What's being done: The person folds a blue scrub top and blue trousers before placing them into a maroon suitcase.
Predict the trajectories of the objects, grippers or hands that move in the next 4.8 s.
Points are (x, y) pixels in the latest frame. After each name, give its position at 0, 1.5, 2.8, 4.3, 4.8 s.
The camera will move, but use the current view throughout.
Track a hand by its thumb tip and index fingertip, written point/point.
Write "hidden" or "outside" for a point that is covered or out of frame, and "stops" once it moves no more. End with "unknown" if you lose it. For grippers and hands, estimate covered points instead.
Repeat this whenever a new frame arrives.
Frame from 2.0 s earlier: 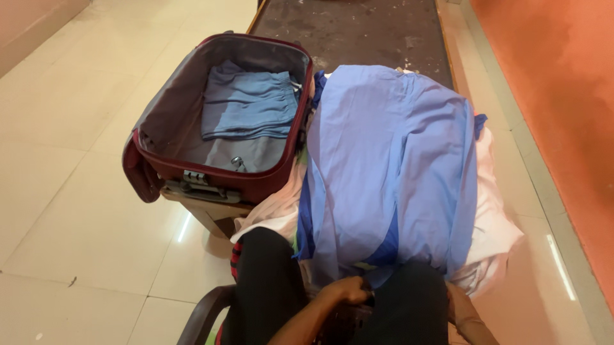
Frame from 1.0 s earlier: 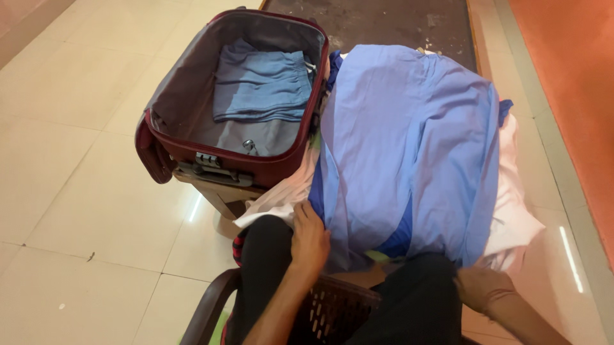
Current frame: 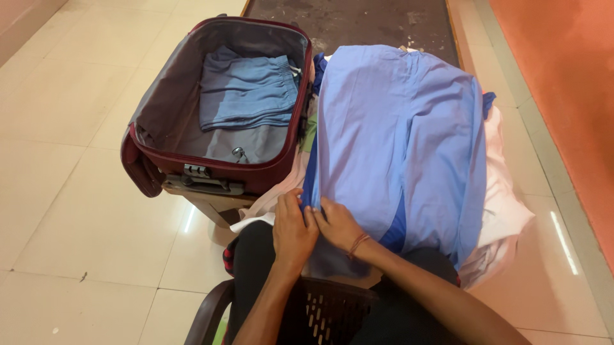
left hand: (309, 207)/(301, 190) (312, 235)/(308, 220) (319, 254)/(313, 241) (326, 229)/(316, 228) (300, 222)/(297, 198)
right hand: (312, 208)/(315, 207) (307, 262)/(306, 253) (313, 260)/(315, 258) (317, 275)/(312, 275) (337, 248)/(331, 253)

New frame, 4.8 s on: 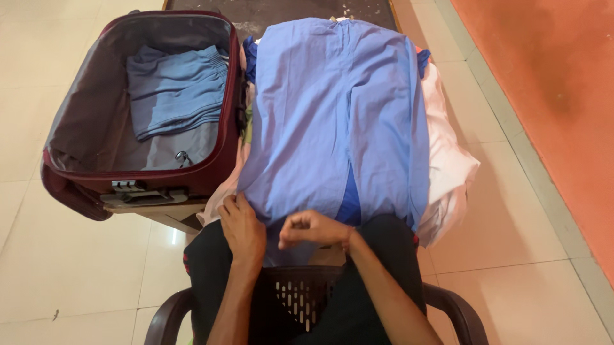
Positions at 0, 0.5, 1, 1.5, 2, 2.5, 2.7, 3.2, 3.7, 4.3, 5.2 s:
periwinkle blue drawstring trousers: (340, 123) (337, 122) (337, 120) (340, 111) (343, 108) (341, 106) (341, 101) (343, 95) (342, 95) (343, 98) (343, 105)
left hand: (248, 216)/(239, 193) (303, 168)/(297, 147) (331, 61)/(328, 43) (337, 22)/(328, 10) (339, 26)/(332, 15) (337, 18)/(333, 18) (341, 21)/(339, 17) (346, 26)/(344, 21) (348, 21)/(346, 6) (349, 16)/(344, 15) (332, 22)/(328, 20)
right hand: (284, 235)/(282, 241) (324, 130)/(330, 120) (337, 74)/(339, 68) (348, 27)/(355, 16) (349, 33)/(351, 19) (354, 27)/(356, 16) (345, 24)/(347, 15) (350, 14)/(344, 1) (352, 13)/(352, 11) (352, 23)/(353, 25) (377, 29)/(374, 23)

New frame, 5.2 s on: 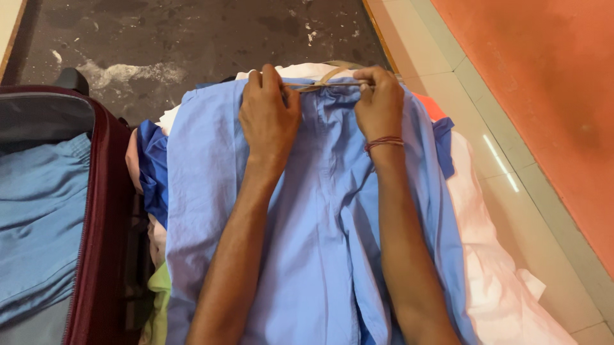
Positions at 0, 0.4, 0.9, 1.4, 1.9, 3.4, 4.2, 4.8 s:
periwinkle blue drawstring trousers: (321, 228) (319, 229) (326, 226) (322, 245) (323, 271) stops
left hand: (285, 87)/(276, 86) (293, 101)/(280, 81) (288, 118)/(281, 96) (290, 255)/(261, 219) outside outside outside outside
right hand: (362, 85)/(357, 77) (364, 87)/(360, 61) (344, 95)/(341, 83) (364, 188)/(379, 149) (410, 342)/(418, 290) outside/(422, 316) outside/(420, 317) outside/(416, 315)

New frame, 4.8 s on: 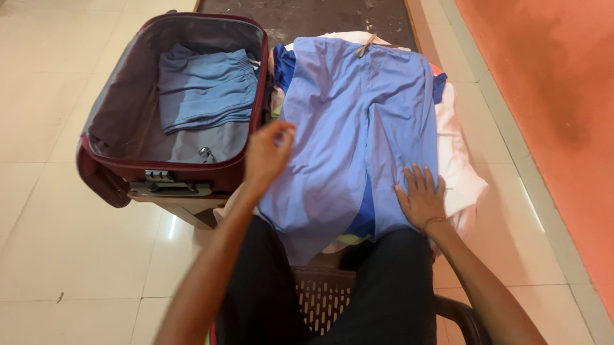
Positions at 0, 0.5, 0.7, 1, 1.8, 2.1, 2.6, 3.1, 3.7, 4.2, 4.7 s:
folded steel-blue shorts: (206, 88) (206, 88) (206, 88) (207, 87) (207, 87) (207, 87) (207, 85) (206, 81) (207, 82) (204, 86) (201, 102)
left hand: (291, 133)/(291, 129) (217, 137)/(211, 130) (222, 139)/(213, 121) (228, 129)/(218, 111) (245, 138)/(246, 121) (243, 138)/(243, 123) (240, 138)/(239, 122) (234, 123)/(231, 92) (238, 129)/(232, 101) (226, 104)/(230, 98) (236, 108)/(228, 89)

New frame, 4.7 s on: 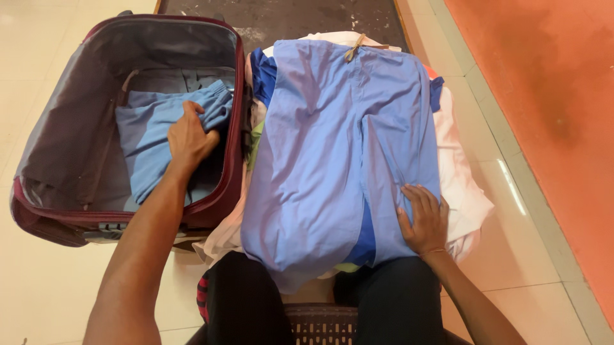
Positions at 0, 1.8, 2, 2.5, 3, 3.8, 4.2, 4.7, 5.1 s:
folded steel-blue shorts: (165, 129) hidden (404, 133) (422, 288) (348, 272) (340, 278) (339, 277) (324, 284) (319, 270)
right hand: (400, 210)/(404, 190) (398, 213)/(405, 194) (399, 213)/(408, 193) (452, 229)/(412, 217) (390, 290)/(382, 253) (372, 287)/(383, 244) (374, 287)/(389, 240) (369, 323)/(352, 309) (375, 295)/(347, 269)

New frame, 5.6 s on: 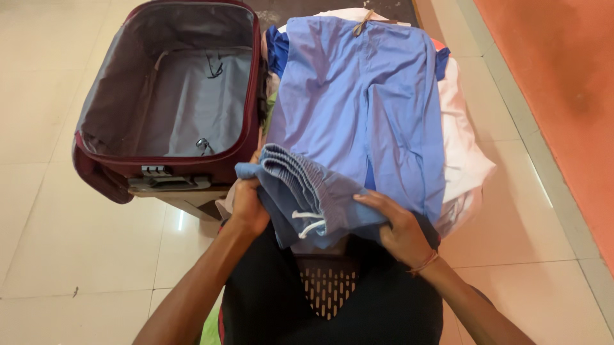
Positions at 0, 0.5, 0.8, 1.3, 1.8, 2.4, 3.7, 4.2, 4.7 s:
folded steel-blue shorts: (315, 199) (320, 161) (321, 158) (320, 154) (331, 90) (326, 62) stops
left hand: (266, 173)/(274, 160) (277, 112)/(288, 107) (284, 127)/(273, 120) (291, 154)/(282, 143) (299, 83)/(299, 71) (312, 133)/(292, 111) (330, 177)/(336, 169) unknown
right hand: (388, 224)/(359, 196) (369, 182)/(365, 153) (361, 157)/(364, 149) (360, 158)/(366, 147) (378, 100)/(381, 89) (350, 110)/(369, 89) (357, 116)/(364, 98) stops

